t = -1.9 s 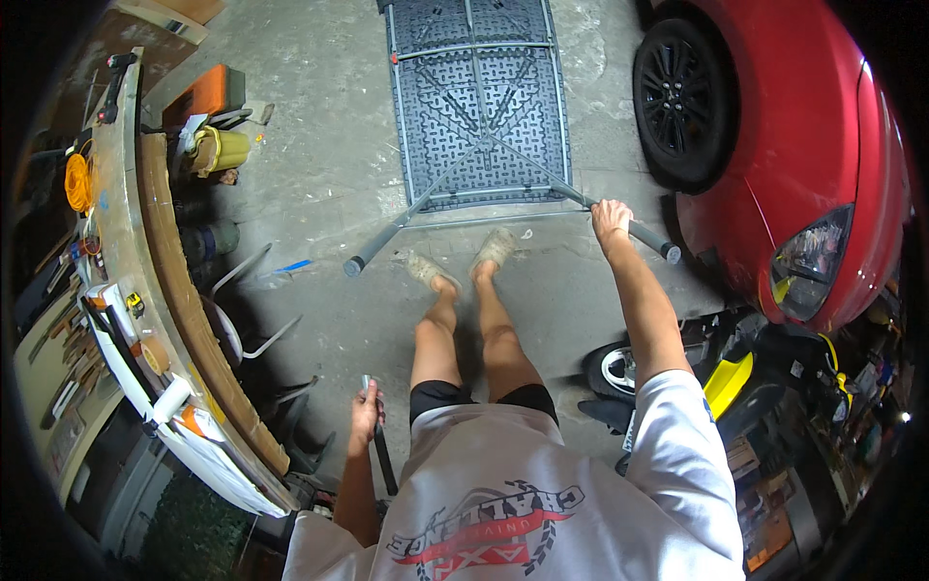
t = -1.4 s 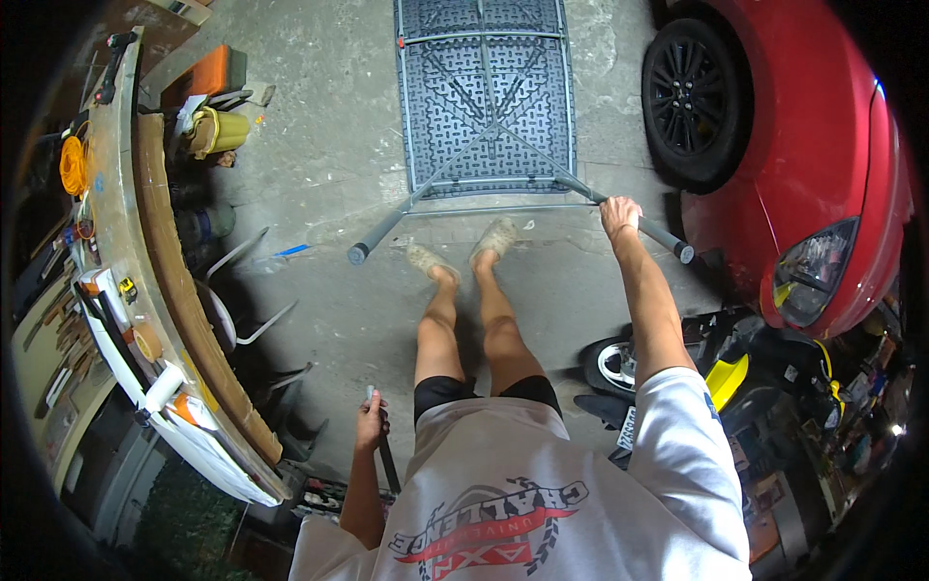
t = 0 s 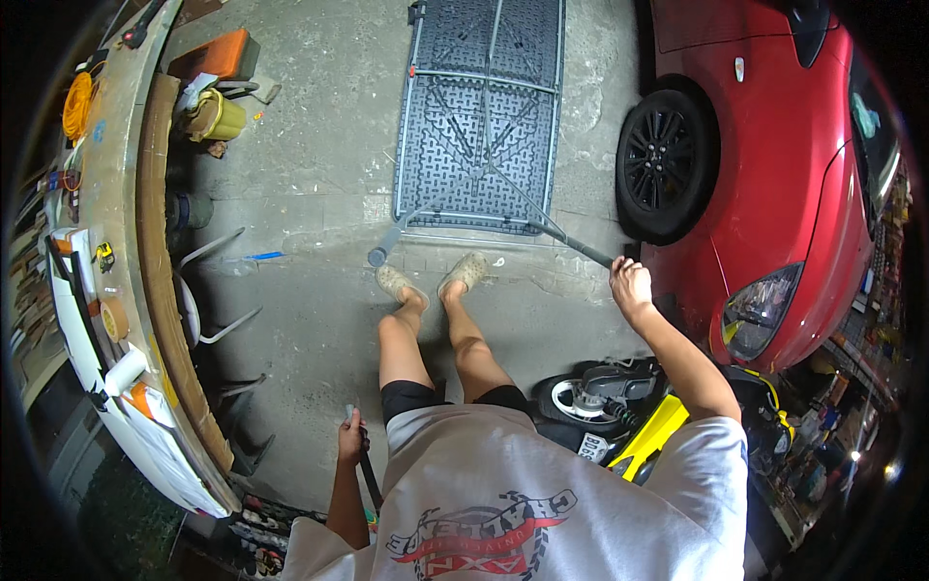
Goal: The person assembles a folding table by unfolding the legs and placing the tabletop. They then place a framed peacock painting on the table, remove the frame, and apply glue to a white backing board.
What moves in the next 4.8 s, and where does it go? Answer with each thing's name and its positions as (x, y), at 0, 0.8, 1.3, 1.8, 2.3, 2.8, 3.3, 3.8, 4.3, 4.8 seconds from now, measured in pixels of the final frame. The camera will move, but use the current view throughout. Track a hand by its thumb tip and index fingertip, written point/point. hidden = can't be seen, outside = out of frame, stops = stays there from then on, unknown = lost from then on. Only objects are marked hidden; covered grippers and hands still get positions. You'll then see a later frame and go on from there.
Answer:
gray table leg extension tube: (363, 462) (213, 296) (272, 69) outside outside outside outside outside outside outside
left hand: (355, 407)/(362, 423) (212, 259)/(220, 268) (205, 128)/(224, 125) (190, 92)/(194, 105) outside unknown
right hand: (621, 273)/(626, 257) (345, 237)/(368, 208) (254, 73)/(283, 68) outside outside outside outside outside outside outside

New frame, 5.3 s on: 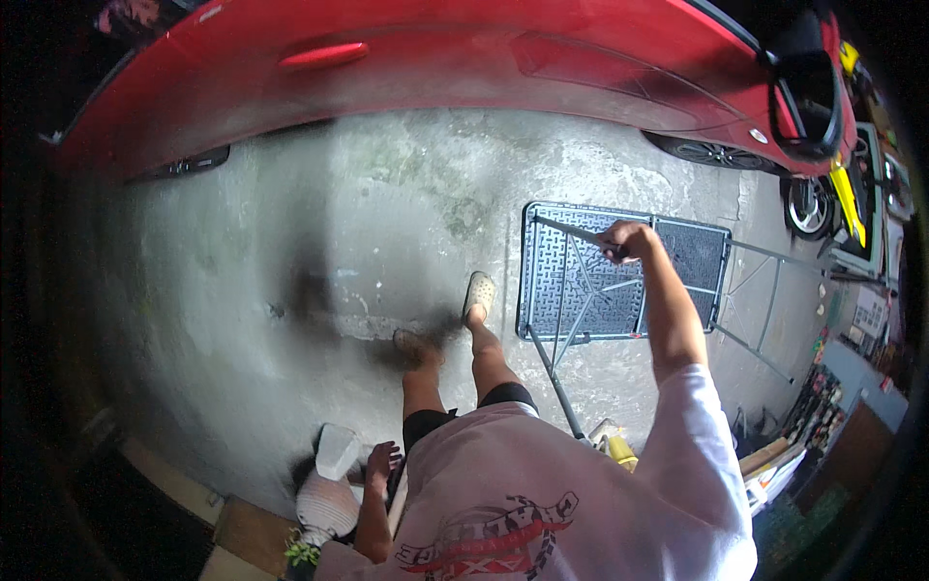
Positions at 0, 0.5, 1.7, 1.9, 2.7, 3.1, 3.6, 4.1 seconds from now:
dark gray folding table: (621, 279) (621, 279) (690, 335) (698, 331) (707, 320) (703, 321) (711, 318) (721, 309)
gray table leg extension tube: (607, 243) (594, 218) (611, 234) stops
left hand: (389, 443)/(394, 440) (365, 425)/(366, 418) (592, 403)/(582, 401) (587, 396)/(576, 397) (584, 397)/(571, 401) (582, 395)/(569, 398) (591, 384)/(577, 377) (616, 245)/(616, 217)
right hand: (596, 232)/(607, 247) (553, 240)/(558, 233) (653, 463)/(653, 458) (667, 448)/(668, 442) (652, 462)/(647, 465) (656, 461)/(651, 460) (769, 401)/(775, 397) (777, 361)/(780, 361)

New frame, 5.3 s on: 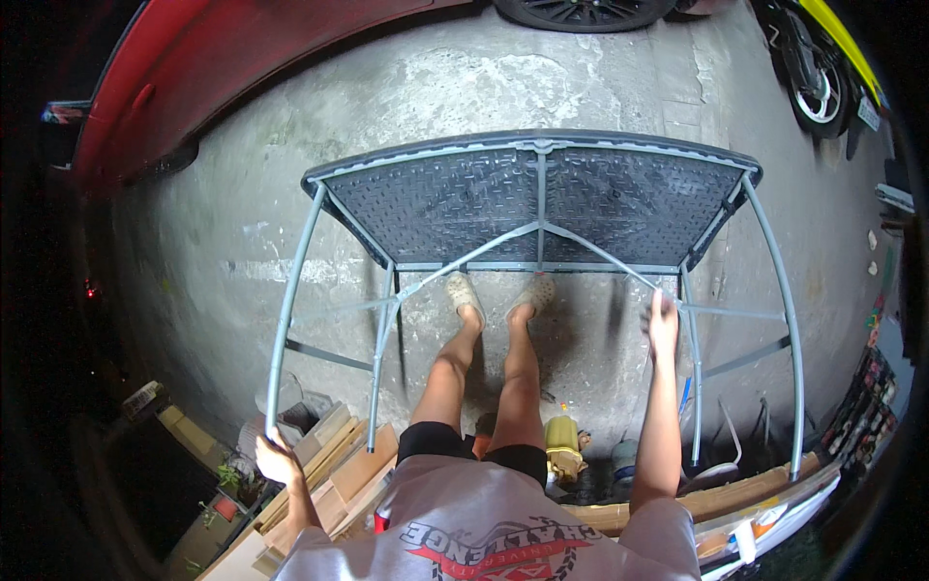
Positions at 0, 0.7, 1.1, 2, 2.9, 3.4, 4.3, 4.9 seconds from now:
dark gray folding table: (537, 203) (511, 246) (529, 291) (401, 345) (457, 303) (476, 332) (318, 490) (342, 24)
gray table leg extension tube: (274, 395) (319, 450) (319, 450) hidden hidden hidden hidden hidden
left hand: (273, 429)/(270, 446) (343, 294)/(343, 308) (353, 269)/(359, 276) (251, 389)/(254, 369) (271, 359)/(243, 364) (229, 319)/(242, 324) (197, 309)/(193, 316) (187, 215)/(176, 228)
right hand: (656, 296)/(655, 300) (626, 203)/(647, 229) (711, 264)/(705, 271) (744, 425)/(739, 403) (733, 469)/(718, 445) (711, 468)/(702, 486) (852, 301)/(829, 301) (776, 184)/(782, 207)

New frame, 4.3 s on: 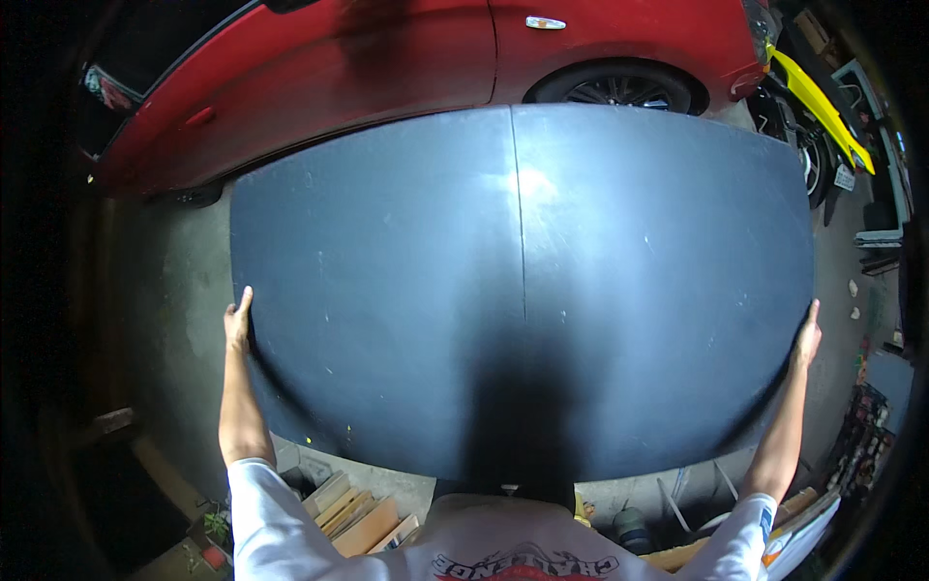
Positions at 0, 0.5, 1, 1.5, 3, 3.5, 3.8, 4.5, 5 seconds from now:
dark gray folding table: (523, 283) (525, 103) (575, 124) (684, 75) stops
left hand: (253, 297)/(236, 310) (257, 217)/(238, 227) (405, 161)/(404, 154) (549, 167)/(552, 168) (616, 240)/(612, 232) (618, 232)/(606, 227) (659, 225)/(650, 221) (620, 259)/(611, 261) (656, 153)/(652, 159)
right hand: (817, 304)/(801, 317) (745, 234)/(753, 254) (545, 321)/(553, 327) (528, 327)/(517, 330) (507, 336)/(504, 337) (591, 383)/(590, 382) (641, 378)/(639, 376) (748, 297)/(742, 300) (801, 263)/(797, 262)

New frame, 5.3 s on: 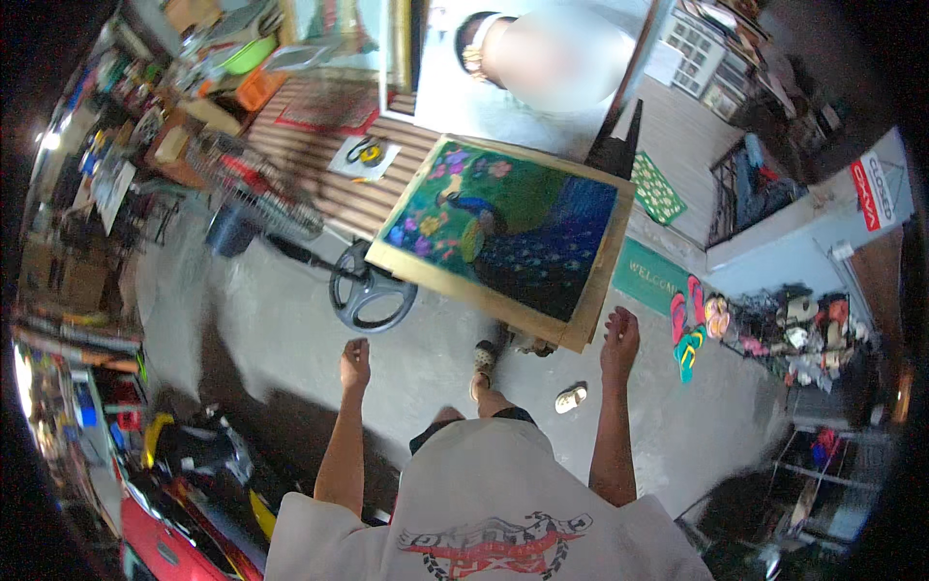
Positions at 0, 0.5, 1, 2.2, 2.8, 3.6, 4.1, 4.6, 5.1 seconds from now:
framed peacock painting: (505, 232) (502, 231) (508, 220) (645, 467) outside outside outside outside outside
left hand: (363, 345)/(363, 343) (395, 268)/(384, 254) (386, 259)/(389, 263) (655, 261)/(650, 266) (637, 461)/(636, 463) (636, 507)/(634, 509) (634, 494)/(632, 497) (622, 473)/(626, 475) (624, 472)/(633, 478)
right hand: (612, 324)/(615, 312) (593, 356)/(608, 348) (617, 357)/(621, 369) (494, 482)/(496, 472) (361, 465)/(367, 462) (350, 493)/(357, 490) (342, 485)/(351, 482) (346, 477)/(357, 474) (351, 477)/(360, 468)

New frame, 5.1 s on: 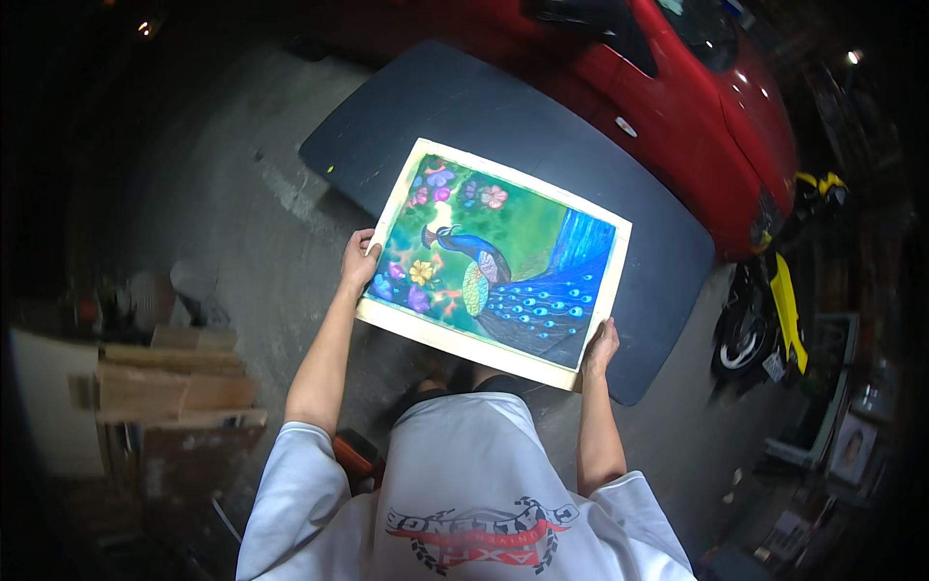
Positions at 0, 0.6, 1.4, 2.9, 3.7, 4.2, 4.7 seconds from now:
framed peacock painting: (496, 261) (511, 241) (510, 232) (494, 248) (494, 257) (494, 253) (510, 247)
left hand: (378, 249)/(372, 237) (412, 172)/(423, 150) (414, 170)/(428, 141) (386, 224)/(380, 225) (392, 226)/(386, 230) (406, 219)/(400, 220) (412, 212)/(407, 213)
right hand: (610, 320)/(598, 325) (624, 253)/(620, 226) (622, 239)/(615, 216) (607, 303)/(609, 308) (607, 306)/(608, 313) (609, 303)/(609, 307) (612, 299)/(615, 301)

